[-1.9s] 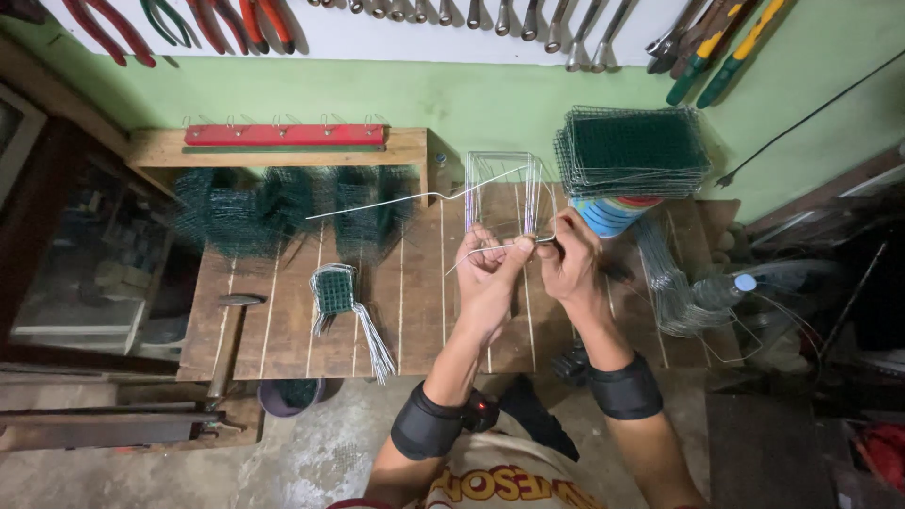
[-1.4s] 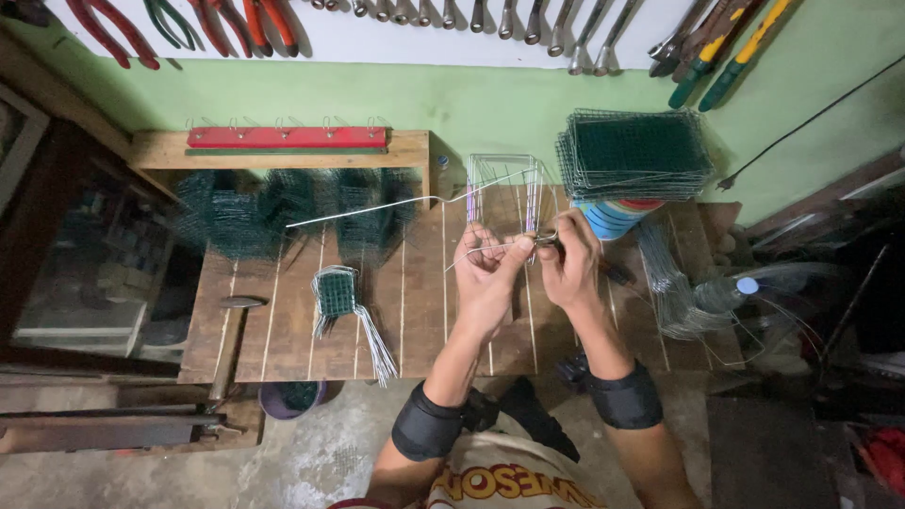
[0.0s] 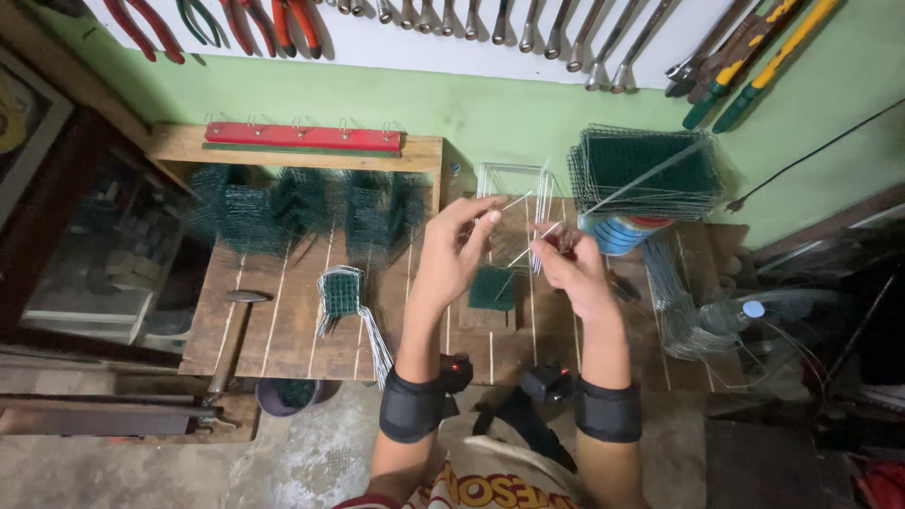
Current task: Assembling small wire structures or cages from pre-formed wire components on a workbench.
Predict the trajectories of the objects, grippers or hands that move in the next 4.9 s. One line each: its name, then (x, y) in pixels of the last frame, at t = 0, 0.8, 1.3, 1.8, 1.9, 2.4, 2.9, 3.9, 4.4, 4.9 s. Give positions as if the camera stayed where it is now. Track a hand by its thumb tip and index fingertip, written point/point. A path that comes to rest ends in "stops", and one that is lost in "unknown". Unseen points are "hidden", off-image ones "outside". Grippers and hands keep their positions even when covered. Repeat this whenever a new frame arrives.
bent wire frame with mesh panel: (532, 232) (553, 206) (558, 211) (555, 207) (555, 207) (557, 215) (563, 219) (576, 219) (564, 213) (583, 225)
red-handled needle-nose pliers: (563, 243) (576, 250) (539, 252) (541, 248) (542, 248) (541, 246) (559, 244) (555, 252) (553, 254) (568, 251)
left hand: (496, 218)/(503, 199) (512, 241)/(516, 221) (521, 241)/(522, 223) (526, 241)/(526, 223) (526, 242)/(525, 224) (523, 243)/(532, 223) (528, 249)/(533, 225) (535, 247)/(536, 229) (531, 248)/(532, 225) (537, 254)/(544, 232)
right hand: (536, 246)/(530, 234) (561, 234)/(551, 251) (538, 253)/(537, 257) (545, 248)/(540, 273) (545, 247)/(540, 270) (543, 242)/(540, 264) (535, 256)/(555, 230) (544, 253)/(546, 254) (543, 256)/(548, 246) (550, 272)/(562, 228)

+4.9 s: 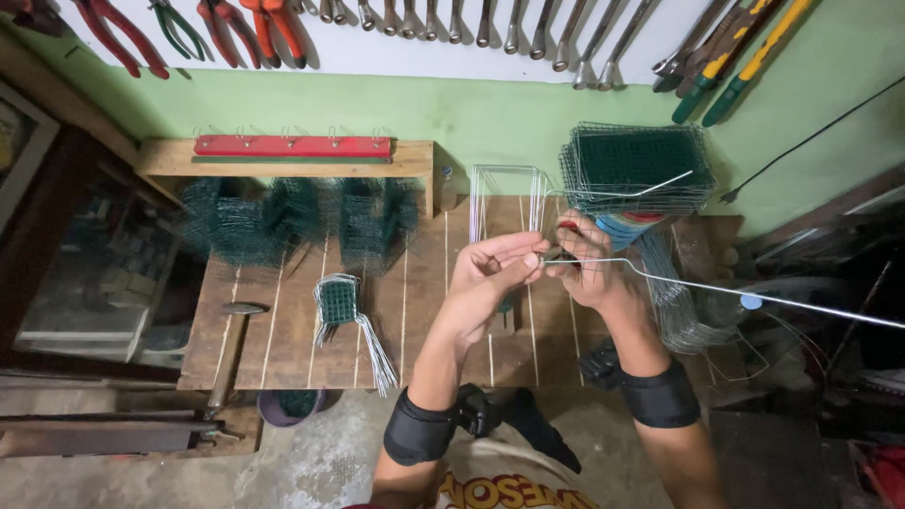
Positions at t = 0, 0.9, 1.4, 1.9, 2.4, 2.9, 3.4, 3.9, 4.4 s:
bent wire frame with mesh panel: (577, 229) (572, 225) (541, 208) (524, 202) (504, 200) (535, 195) (530, 227) (529, 233) (532, 234)
red-handled needle-nose pliers: (563, 254) (565, 260) (578, 254) (578, 243) (571, 245) (599, 243) (609, 234) stops
left hand: (532, 259)/(539, 236) (539, 258)/(538, 240) (509, 245)/(509, 226) (537, 259)/(519, 211) (534, 231)/(528, 203) (543, 226)/(539, 204) (471, 206)/(496, 214) (479, 220)/(490, 229) (482, 218)/(494, 224)
right hand: (546, 276)/(556, 232) (550, 262)/(553, 252) (571, 261)/(568, 246) (593, 212)/(582, 221) (572, 223)/(557, 229) (602, 216)/(592, 225) (591, 221)/(579, 236) stops

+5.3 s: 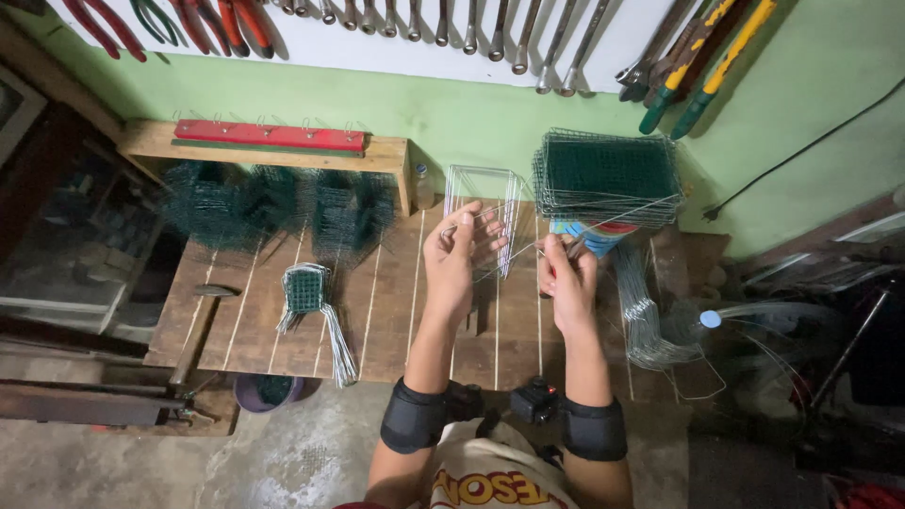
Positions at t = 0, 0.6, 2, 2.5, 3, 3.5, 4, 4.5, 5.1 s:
bent wire frame with mesh panel: (491, 243) (503, 252) (509, 238) (496, 242) (497, 240) (500, 237) (503, 233) (502, 232) (494, 227)
left hand: (466, 215)/(479, 205) (456, 219)/(468, 240) (461, 222)/(475, 247) (442, 230)/(461, 253) (461, 228)/(460, 214) (507, 245)/(498, 211) (518, 255)/(496, 201) (519, 260)/(502, 206) (505, 254)/(485, 197)
right hand: (552, 239)/(539, 250) (560, 236)/(551, 255) (576, 232)/(565, 248) (556, 236)/(547, 253) (574, 236)/(562, 253) (576, 233)/(562, 247) (566, 237)/(552, 239) (566, 242)/(554, 243) (543, 241)/(540, 247)

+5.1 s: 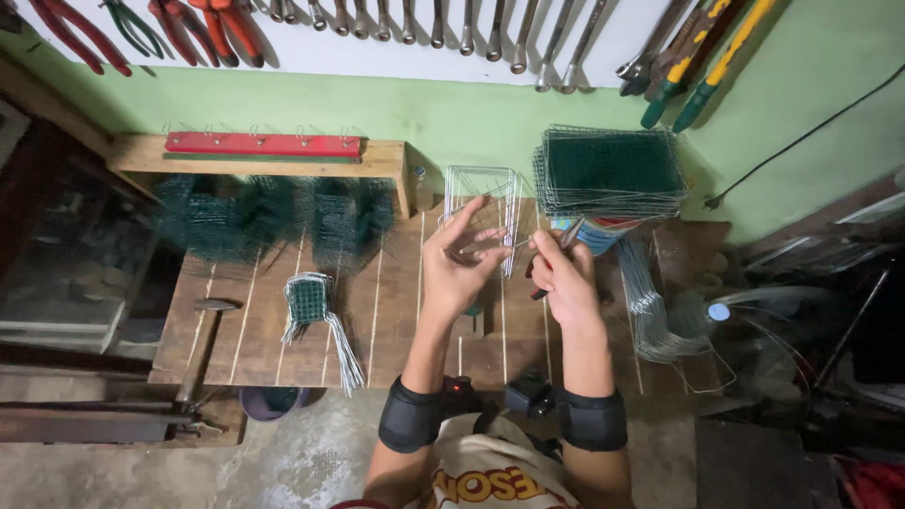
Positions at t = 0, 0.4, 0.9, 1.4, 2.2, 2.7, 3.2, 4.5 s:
bent wire frame with mesh panel: (492, 225) (483, 204) (470, 213) (461, 210) (454, 211) (452, 223) (457, 229) (432, 233)
red-handled needle-nose pliers: (556, 252) (551, 249) (533, 260) (523, 256) (527, 264) (524, 272) (528, 271) (477, 273)
left hand: (505, 252)/(483, 196) (494, 236)/(479, 208) (491, 248)/(487, 220) (478, 245)/(473, 220) (475, 244)/(466, 218) (477, 254)/(466, 226) (484, 260)/(478, 239) (459, 258)/(448, 234)
right hand: (542, 237)/(539, 243) (536, 227)/(532, 238) (517, 239)/(511, 247) (504, 240)/(496, 252) (496, 252)/(495, 242) (494, 255)/(496, 245) (505, 255)/(506, 252) (483, 261)/(467, 258)

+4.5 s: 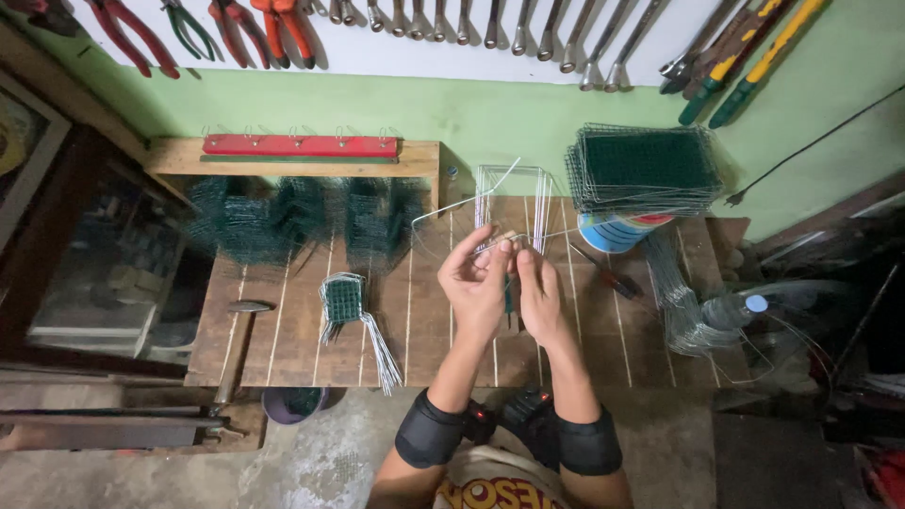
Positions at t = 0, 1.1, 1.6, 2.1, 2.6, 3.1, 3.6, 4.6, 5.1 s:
bent wire frame with mesh panel: (474, 226) (499, 247) (496, 223) (503, 222) (507, 223) (511, 224) (509, 227) (496, 238) (504, 250)
red-handled needle-nose pliers: (516, 266) (530, 274) (568, 241) (572, 233) (570, 234) (576, 237) (573, 244) (549, 268) (531, 266)
left hand: (504, 250)/(491, 226) (507, 254)/(512, 245) (517, 254)/(508, 227) (528, 259)/(518, 228) (524, 259)/(517, 226) (527, 260)/(524, 230) (529, 261)/(523, 231) (526, 268)/(517, 246) (515, 258)/(516, 245)
right hand: (524, 253)/(505, 251) (536, 250)/(526, 286) (530, 251)/(552, 231) (544, 252)/(559, 225) (542, 258)/(557, 228) (547, 261)/(563, 228) (540, 264)/(558, 234) (538, 257)/(536, 257) (534, 263)/(523, 270)

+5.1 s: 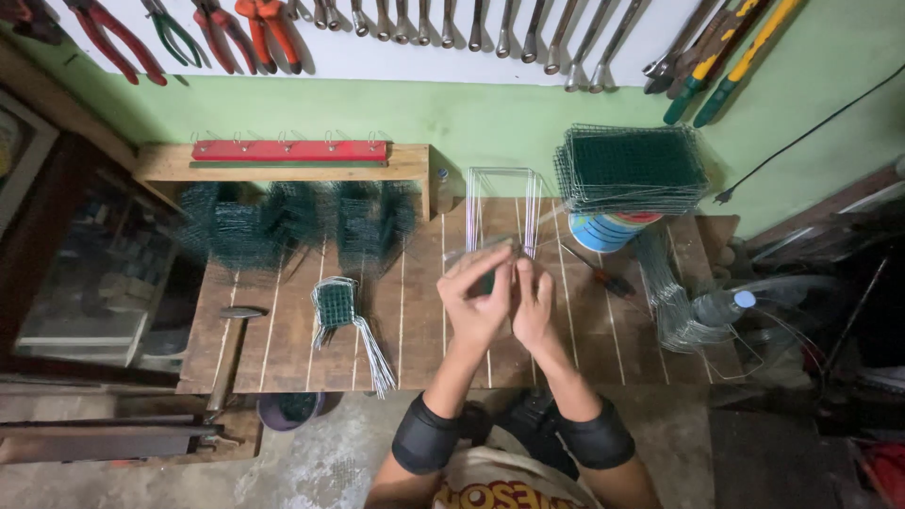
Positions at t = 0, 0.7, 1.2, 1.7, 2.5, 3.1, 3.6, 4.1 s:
bent wire frame with mesh panel: (495, 252) (499, 231) (498, 232) (496, 234) (496, 236) (487, 244) (480, 255) (478, 259)
red-handled needle-nose pliers: (523, 267) (564, 248) (560, 249) (561, 253) (564, 256) (552, 262) (540, 272) (535, 276)
left hand: (506, 260)/(506, 247) (515, 268)/(510, 234) (518, 272)/(515, 239) (521, 270)/(516, 242) (523, 271)/(518, 246) (518, 273)/(511, 254) (511, 278)/(505, 264) (511, 277)/(507, 269)
right hand: (526, 265)/(515, 272) (537, 274)/(548, 240) (543, 280)/(549, 246) (538, 270)/(555, 253) (530, 276)/(556, 252) (537, 268)/(548, 247) (530, 268)/(530, 265) (531, 272)/(527, 275)

